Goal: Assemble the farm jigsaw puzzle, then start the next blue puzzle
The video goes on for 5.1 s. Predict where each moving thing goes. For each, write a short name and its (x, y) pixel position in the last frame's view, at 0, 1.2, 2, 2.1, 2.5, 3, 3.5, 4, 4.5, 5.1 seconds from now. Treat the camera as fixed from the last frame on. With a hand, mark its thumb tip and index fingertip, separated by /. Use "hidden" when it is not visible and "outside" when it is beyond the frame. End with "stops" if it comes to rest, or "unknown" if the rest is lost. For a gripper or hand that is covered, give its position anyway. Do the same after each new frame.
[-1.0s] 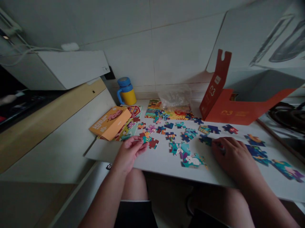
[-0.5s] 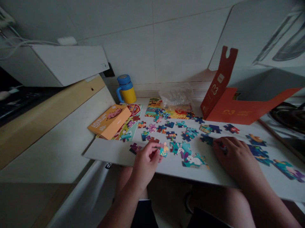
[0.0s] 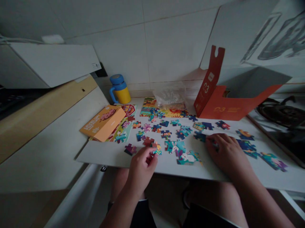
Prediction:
green puzzle piece with yellow leaves: (199, 127) (199, 127) (197, 125) (197, 125) (202, 134) (208, 157) (201, 158) (206, 159) stops
left hand: (155, 154)/(157, 151) (164, 163)/(160, 176) stops
right hand: (207, 141)/(207, 140) (205, 143)/(204, 145) (195, 123)/(203, 123) (196, 124)/(202, 122) (202, 133)/(203, 130) (209, 154)/(206, 154) (205, 155)/(204, 155) (226, 160)/(227, 163) (236, 172)/(237, 177) (217, 145)/(222, 151)

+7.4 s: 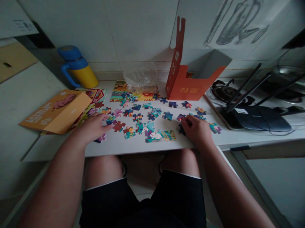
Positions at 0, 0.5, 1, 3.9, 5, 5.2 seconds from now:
teal, green and purple puzzle piece: (111, 120) (111, 113) hidden (169, 127) (161, 130) (161, 130)
left hand: (112, 125)/(108, 119) (119, 116)/(113, 117) (171, 147)/(167, 147) outside (153, 152)/(158, 145) (153, 152)/(157, 146)
right hand: (182, 119)/(186, 126) (182, 119)/(185, 126) (160, 144)/(161, 142) (168, 127)/(166, 126) (198, 143)/(197, 144) (211, 136)/(212, 133)

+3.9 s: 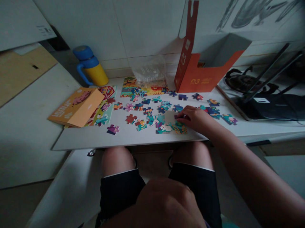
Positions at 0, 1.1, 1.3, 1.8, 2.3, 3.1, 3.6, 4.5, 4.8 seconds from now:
teal, green and purple puzzle piece: (180, 118) (172, 121) stops
purple puzzle piece: (113, 129) (113, 129) (113, 129) (113, 129) (113, 129) (113, 129) (112, 129) (161, 135) (164, 134)
left hand: outside/(219, 218) (165, 143)/(170, 135) (165, 143)/(169, 137) (159, 146)/(165, 139) (156, 148)/(160, 141) (115, 132)/(109, 130) (115, 132)/(109, 131) (154, 138)/(154, 137) (157, 142)/(158, 138)
right hand: (179, 119)/(177, 118) (212, 134)/(210, 134) (226, 126)/(227, 124) (229, 121)/(232, 118) (227, 121)/(228, 118) (187, 139)/(184, 137) (195, 145)/(191, 143) (169, 140)/(166, 139) (169, 132)/(168, 140)

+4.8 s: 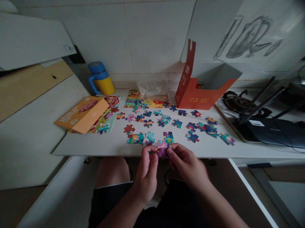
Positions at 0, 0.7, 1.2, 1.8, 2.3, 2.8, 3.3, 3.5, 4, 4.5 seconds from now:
purple puzzle piece: (163, 149) (167, 117) (164, 127) (165, 130) stops
left hand: (155, 156)/(156, 152) (160, 159)/(166, 152) (154, 158)/(162, 154) (154, 158)/(163, 153) (155, 158)/(163, 154) (156, 157)/(160, 153) (156, 156)/(161, 154) (157, 157)/(161, 154) (131, 118)/(128, 116) (133, 120)/(127, 120)
right hand: (167, 149)/(166, 155) (167, 116)/(170, 119) (164, 130)/(161, 124) (165, 130)/(163, 126) (163, 131)/(162, 126) (169, 121)/(170, 126) (168, 121)/(172, 127) stops

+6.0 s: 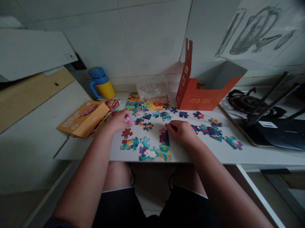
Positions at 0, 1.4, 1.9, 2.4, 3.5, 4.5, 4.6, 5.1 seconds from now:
pink puzzle piece: (128, 120) (164, 126) (163, 126) (162, 126) (163, 126) (166, 123) stops
teal and pink puzzle piece: (136, 112) hidden (134, 113) (139, 110) (151, 114) (153, 134) stops
left hand: (129, 124)/(129, 118) (139, 117)/(138, 120) (137, 115)/(136, 110) (141, 109)/(136, 111) (149, 117)/(149, 111) (159, 133)/(153, 131) stops
right hand: (166, 125)/(172, 132) (166, 125)/(170, 129) (166, 125)/(170, 129) (166, 125)/(169, 129) (166, 125)/(170, 129) (168, 122)/(171, 125) stops

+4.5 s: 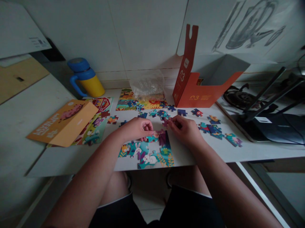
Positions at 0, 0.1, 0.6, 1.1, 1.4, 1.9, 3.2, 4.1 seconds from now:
pink puzzle piece: (166, 124) (166, 124) (165, 126) (164, 126) (164, 126) (164, 126) (163, 126) (152, 127)
left hand: (158, 135)/(152, 133) (159, 135)/(152, 133) (158, 137)/(154, 133) (158, 137)/(158, 135) (159, 138)/(158, 137) (157, 142)/(157, 138) (146, 128)/(147, 130) (149, 141)/(142, 138)
right hand: (168, 122)/(171, 126) (168, 122)/(171, 126) (168, 123)/(172, 127) (167, 123)/(172, 128) (167, 124)/(172, 129) (167, 124)/(171, 129) (165, 124)/(167, 128) (153, 126)/(153, 123)

